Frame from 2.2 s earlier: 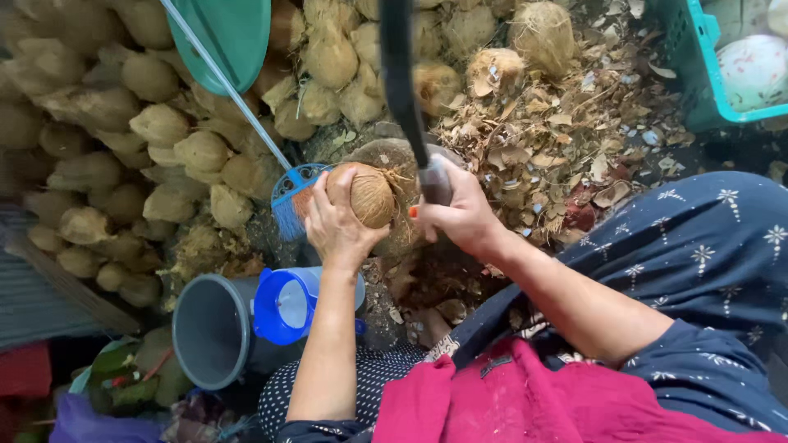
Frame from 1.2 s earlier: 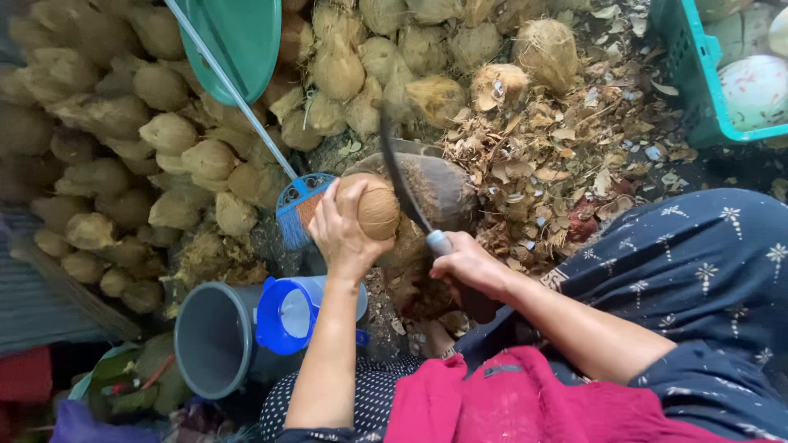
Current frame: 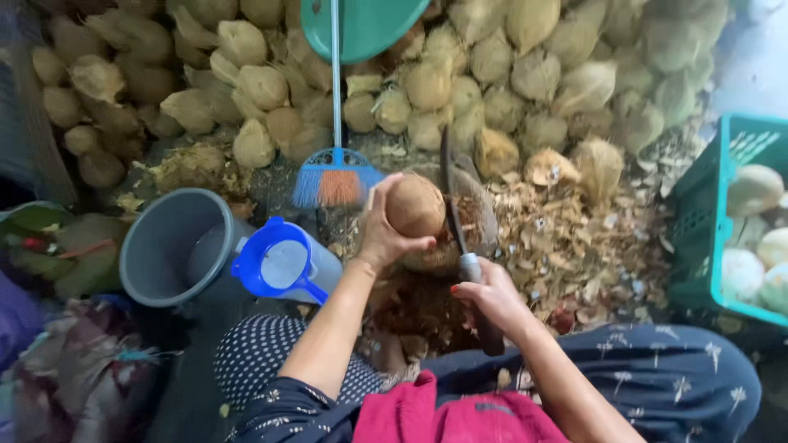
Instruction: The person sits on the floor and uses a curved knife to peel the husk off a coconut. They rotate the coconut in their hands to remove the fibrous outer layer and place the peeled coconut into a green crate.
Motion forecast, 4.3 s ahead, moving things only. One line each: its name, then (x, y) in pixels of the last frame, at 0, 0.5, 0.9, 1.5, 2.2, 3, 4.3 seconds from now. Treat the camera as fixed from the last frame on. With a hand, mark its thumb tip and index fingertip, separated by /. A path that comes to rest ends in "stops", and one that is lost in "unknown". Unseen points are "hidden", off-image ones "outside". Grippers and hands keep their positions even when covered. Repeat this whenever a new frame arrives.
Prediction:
curved knife: (459, 236) (468, 225) (456, 241) (484, 221) (452, 233) (455, 239) (545, 183)
left hand: (434, 244)/(401, 173) (432, 248)/(415, 188) (427, 246)/(417, 185) (415, 224)/(403, 188) (429, 240)/(397, 183) (437, 242)/(407, 179) (420, 252)/(419, 189)
right hand: (453, 293)/(456, 278) (457, 279)/(464, 270) (446, 290)/(451, 287) (482, 289)/(482, 268) (441, 288)/(445, 275) (445, 276)/(455, 274) (485, 261)/(475, 253)

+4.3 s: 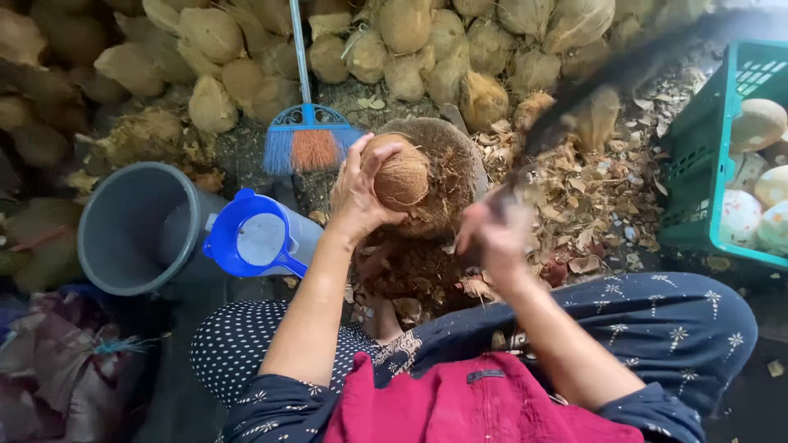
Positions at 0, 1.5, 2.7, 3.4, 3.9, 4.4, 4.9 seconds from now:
brown fibrous coconut: (396, 174) (403, 175) (329, 151) (395, 184) (382, 185) (388, 186) (394, 190)
curved knife: (542, 133) (451, 177) (451, 177) (452, 166) (497, 155) (535, 155) (579, 166)
left hand: (406, 216)/(400, 148) (428, 206)/(378, 149) (366, 171)/(292, 126) (417, 226)/(382, 155) (416, 219)/(365, 155) (415, 220)/(379, 159) (422, 224)/(389, 163)
right hand: (477, 223)/(465, 215) (430, 290)/(420, 264) (381, 233)/(380, 167) (459, 219)/(462, 219) (466, 257)/(481, 224) (488, 236)/(517, 212) (495, 227)/(525, 200)

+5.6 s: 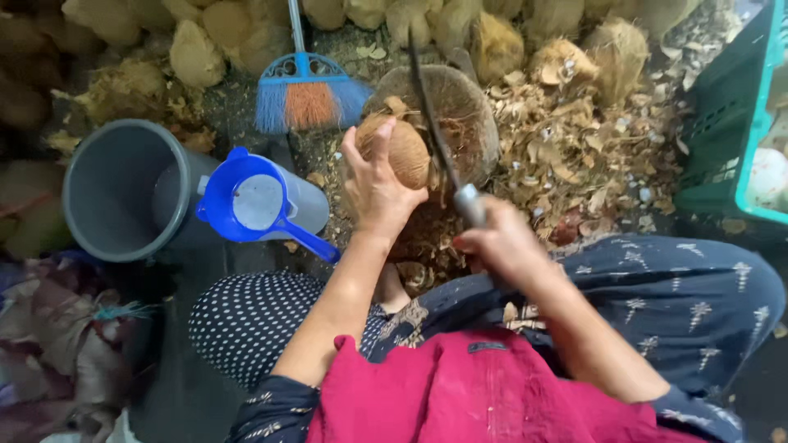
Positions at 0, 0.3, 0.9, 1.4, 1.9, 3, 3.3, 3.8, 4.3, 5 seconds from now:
curved knife: (452, 170) (541, 139) (450, 168) (463, 159) (473, 126) (469, 116) (444, 183) (440, 178) (472, 121) (573, 92)
left hand: (422, 191)/(392, 123) (422, 190)/(393, 122) (423, 191)/(391, 123) (420, 191)/(394, 131) (417, 195)/(395, 130) (399, 199)/(395, 141) (397, 195)/(398, 147) (395, 197)/(394, 140) (416, 182)/(370, 113) (415, 189)/(370, 121)
right hand: (457, 241)/(459, 218) (463, 216)/(481, 198) (455, 240)/(459, 216) (462, 239)/(465, 226) (462, 222)/(471, 207) (465, 219)/(470, 209) (447, 243)/(450, 243) (446, 239)/(450, 238) (461, 218)/(466, 210) (476, 180)/(477, 189)

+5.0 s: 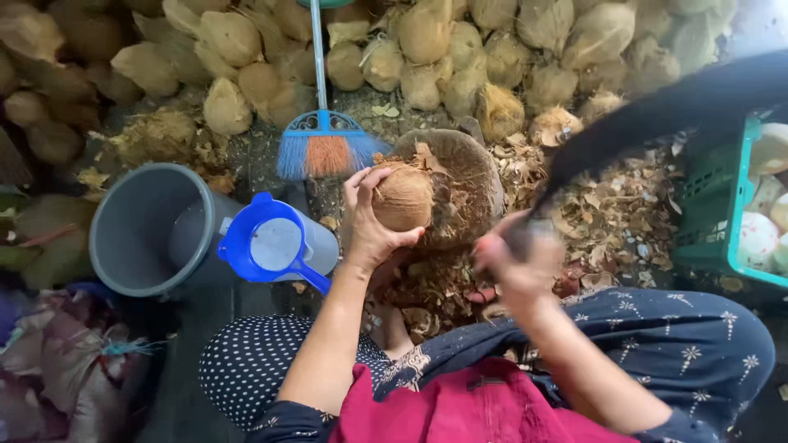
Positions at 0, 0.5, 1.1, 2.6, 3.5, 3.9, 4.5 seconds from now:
brown fibrous coconut: (399, 198) (399, 198) (395, 199) (399, 194) (385, 191) (404, 193) (407, 191)
curved knife: (569, 162) (520, 190) (454, 223) (468, 173) (440, 228) (458, 210) (496, 161)
left hand: (424, 238)/(387, 175) (424, 239)/(387, 175) (422, 233)/(382, 174) (426, 230)/(385, 171) (413, 217)/(361, 158) (430, 235)/(387, 162) (431, 231)/(389, 162)
right hand: (483, 234)/(484, 241) (464, 263)/(465, 265) (458, 288)/(463, 277) (463, 261)/(466, 246) (443, 281)/(445, 276) (455, 273)/(460, 267) (483, 263)/(485, 263)

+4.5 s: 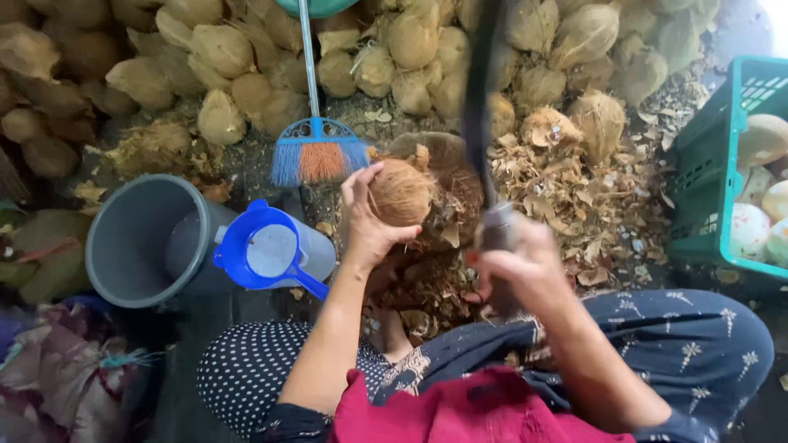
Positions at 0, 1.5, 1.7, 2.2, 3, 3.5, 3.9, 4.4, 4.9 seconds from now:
curved knife: (480, 160) (437, 222) (454, 190) (447, 200) (459, 188) (528, 154) (530, 142) (535, 143) (537, 154)
left hand: (423, 232)/(378, 165) (418, 216)/(365, 167) (421, 227)/(365, 162) (418, 235)/(375, 169) (423, 230)/(382, 168) stops
right hand: (471, 261)/(474, 261) (439, 279)/(444, 270) (454, 276)/(451, 244) (443, 274)/(454, 264) (452, 250)/(458, 247) (466, 234)/(482, 233) (468, 234)/(478, 234) (465, 231)/(480, 223) (464, 234)/(476, 233)

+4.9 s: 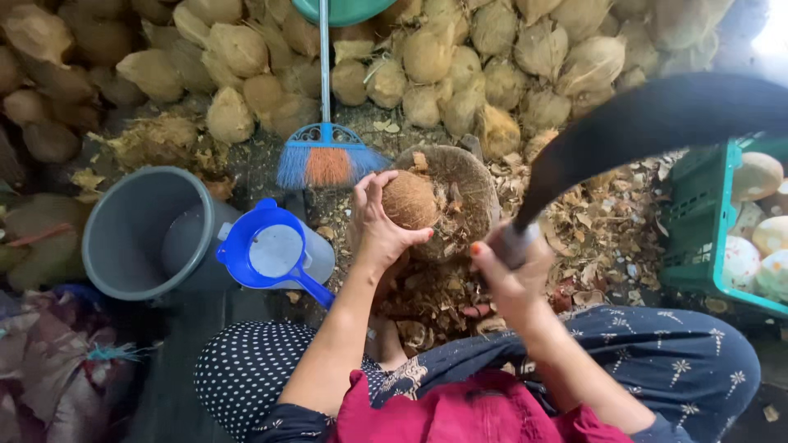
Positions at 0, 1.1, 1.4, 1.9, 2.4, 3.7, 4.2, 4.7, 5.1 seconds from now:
brown fibrous coconut: (406, 202) (404, 199) (405, 201) (405, 203) (409, 207) (405, 207) (392, 209) (395, 207) (361, 200)
curved knife: (549, 172) (452, 233) (541, 175) (460, 226) (456, 223) (465, 207) (447, 222) (445, 228) (546, 194)
left hand: (433, 239)/(396, 177) (429, 233)/(389, 174) (431, 237)/(393, 176) (422, 246)/(385, 177) (426, 245)/(403, 174) (435, 238)/(388, 179) (423, 246)/(376, 174) (422, 232)/(372, 172) (357, 191)/(324, 186)
right hand: (473, 244)/(485, 244) (446, 285)/(452, 290) (474, 260)/(483, 267) (452, 286)/(454, 279) (454, 284)/(463, 278) (456, 283)/(461, 269) (448, 278)/(455, 271) (440, 279)/(446, 274) (521, 234)/(546, 213)

